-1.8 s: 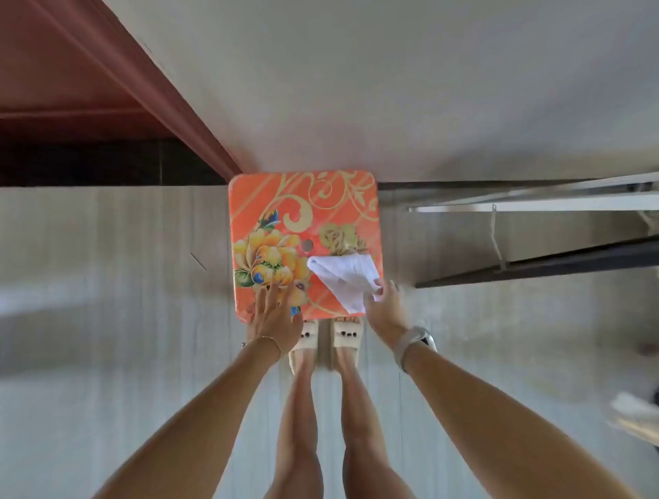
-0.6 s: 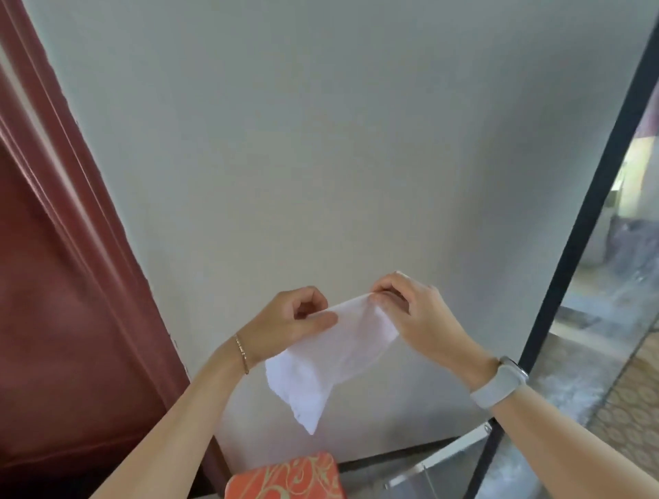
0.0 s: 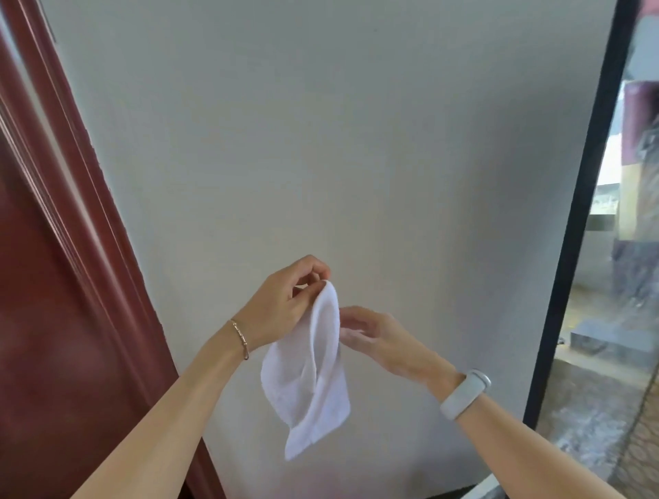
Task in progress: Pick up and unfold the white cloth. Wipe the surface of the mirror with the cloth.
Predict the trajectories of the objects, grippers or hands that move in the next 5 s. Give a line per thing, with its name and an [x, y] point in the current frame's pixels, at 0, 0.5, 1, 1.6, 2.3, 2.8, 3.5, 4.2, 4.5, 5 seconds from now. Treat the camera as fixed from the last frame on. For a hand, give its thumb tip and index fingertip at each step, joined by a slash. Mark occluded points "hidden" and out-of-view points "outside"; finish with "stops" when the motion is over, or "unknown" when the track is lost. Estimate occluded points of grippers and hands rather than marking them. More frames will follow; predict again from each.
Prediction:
white cloth: [308, 372] [348, 348] [330, 401] [345, 386] [435, 384] [652, 293] [603, 240] [624, 238] outside outside
left hand: [321, 278]/[330, 284] [297, 362]/[311, 366] [354, 352]/[348, 346] [338, 337]/[331, 347] [432, 427]/[450, 400] [525, 266]/[533, 239] [587, 124]/[602, 142] [596, 125]/[591, 121] [607, 124]/[612, 124] [598, 107]/[592, 130]
right hand: [332, 329]/[320, 315] [354, 309]/[351, 313] [363, 315]/[349, 319] [363, 348]/[359, 362] [469, 354]/[411, 364] outside [621, 226]/[591, 217] [655, 226]/[634, 208] outside outside

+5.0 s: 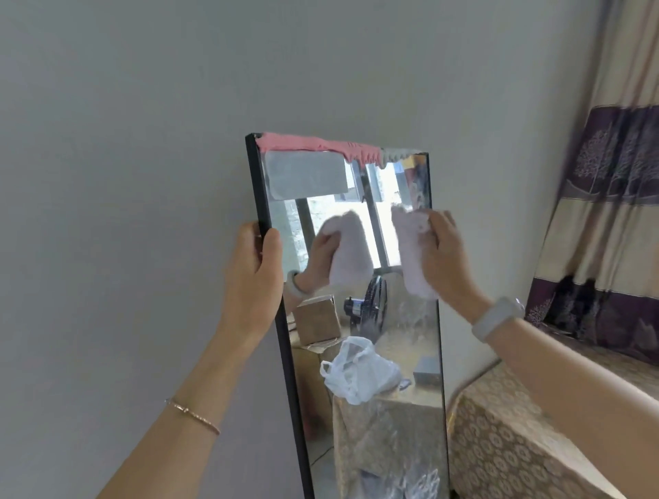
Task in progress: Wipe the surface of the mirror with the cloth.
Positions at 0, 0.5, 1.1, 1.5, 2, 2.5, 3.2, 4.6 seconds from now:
white cloth: [414, 250] [411, 263] [431, 265] [409, 194] [419, 166] [419, 173] [425, 201] [418, 296]
left hand: [273, 222]/[279, 239] [268, 176]/[279, 196] [260, 178]/[270, 198] [274, 178]/[282, 198] [274, 175]/[283, 195] [279, 176]/[294, 199] [258, 175]/[270, 197] [281, 225]/[297, 250]
right hand: [425, 223]/[409, 210] [423, 233]/[417, 230] [440, 239]/[437, 236] [420, 180]/[419, 168] [429, 131]/[429, 137] [426, 169]/[437, 147] [438, 183]/[427, 178] [409, 295]/[422, 276]

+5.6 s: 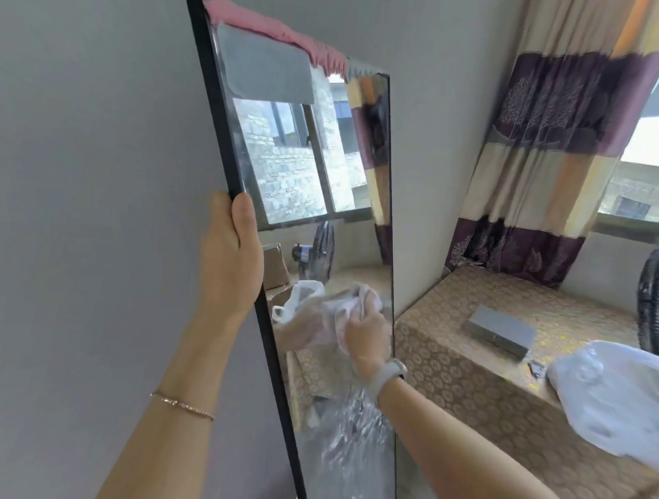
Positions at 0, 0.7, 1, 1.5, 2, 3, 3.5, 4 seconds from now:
white cloth: [355, 312] [327, 196] [343, 398] [313, 209] [341, 376] [345, 481] [348, 421] [356, 310]
left hand: [238, 189]/[253, 217] [246, 208]/[247, 242] [237, 212]/[237, 246] [261, 220]/[274, 245] [263, 251]/[279, 262] [282, 357]/[283, 375] [275, 362]/[282, 375] [275, 369]/[281, 370]
right hand: [350, 304]/[359, 291] [321, 203]/[320, 181] [353, 367]/[353, 366] [309, 192]/[309, 173] [351, 356]/[356, 330] [358, 461]/[362, 433] [354, 418]/[360, 389] [368, 312]/[377, 283]

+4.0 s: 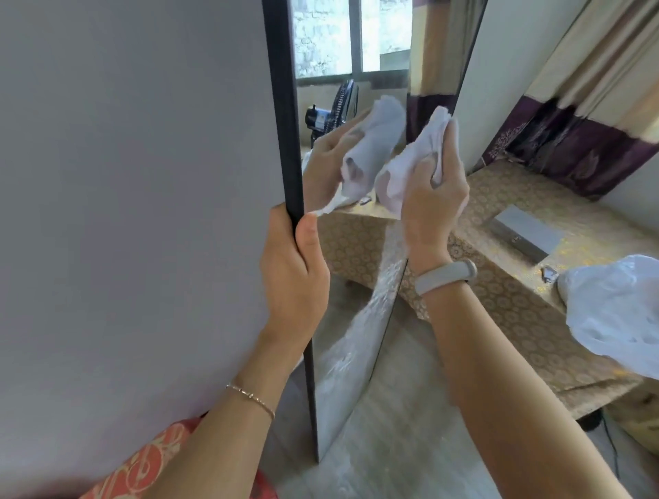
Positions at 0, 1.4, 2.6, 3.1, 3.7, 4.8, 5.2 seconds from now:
white cloth: [412, 165] [428, 219] [414, 233] [421, 217] [402, 278] [385, 290] [384, 295]
left hand: [306, 212]/[312, 217] [308, 209]/[321, 220] [305, 255]/[317, 270] [315, 300]/[325, 312] [318, 327]/[324, 338] [316, 333]/[319, 339] [320, 334]/[321, 339]
right hand: [430, 166]/[451, 129] [440, 199]/[446, 188] [419, 232]/[425, 219] [430, 214]/[438, 197] [414, 263]/[414, 256] [382, 289]/[391, 276] [396, 285]/[389, 276]

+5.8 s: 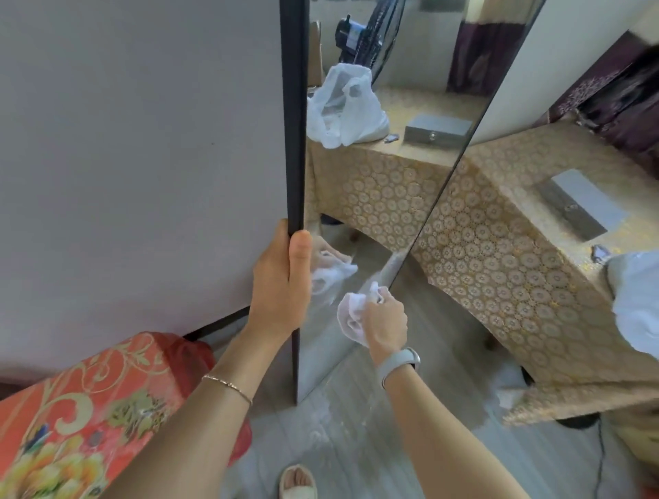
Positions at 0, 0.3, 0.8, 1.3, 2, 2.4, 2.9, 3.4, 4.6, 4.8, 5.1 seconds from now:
white cloth: [357, 313] [384, 214] [358, 297] [314, 358] [265, 259] [290, 379] [286, 386] [284, 390] [305, 351] [349, 286] [341, 251]
left hand: [300, 231]/[312, 248] [319, 231]/[309, 265] [306, 223]/[310, 262] [309, 235]/[301, 268] [225, 228]/[262, 249] [277, 297]/[288, 289] [273, 362]/[270, 349] [294, 407]/[286, 370] [261, 187]/[316, 188] [272, 197]/[322, 201] [293, 250]/[321, 237]
right hand: [375, 294]/[369, 293] [382, 218]/[411, 186] [374, 286]/[384, 258] [325, 362]/[325, 334] [320, 266]/[285, 253] [329, 399]/[301, 387] [298, 371]/[289, 359] [298, 368]/[286, 363] [322, 341]/[303, 325] [380, 287]/[360, 260] [351, 265]/[339, 239]

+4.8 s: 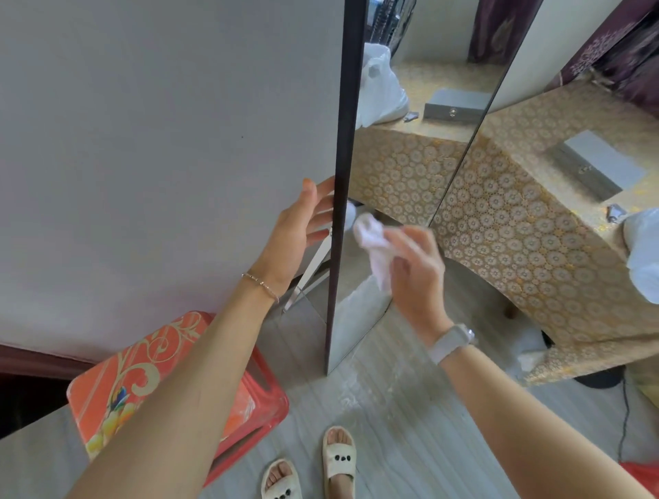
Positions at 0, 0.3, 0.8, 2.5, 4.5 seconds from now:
white cloth: [375, 248] [365, 220] [380, 291] [386, 302] [418, 235]
left hand: [311, 175]/[349, 176] [327, 219]/[350, 206] [331, 280]/[334, 273] [330, 290]/[324, 270] [329, 296]/[319, 276]
right hand: [401, 247]/[382, 225] [375, 231]/[363, 210] [397, 289]/[386, 275] [389, 302]/[382, 292] [425, 247]/[420, 234]

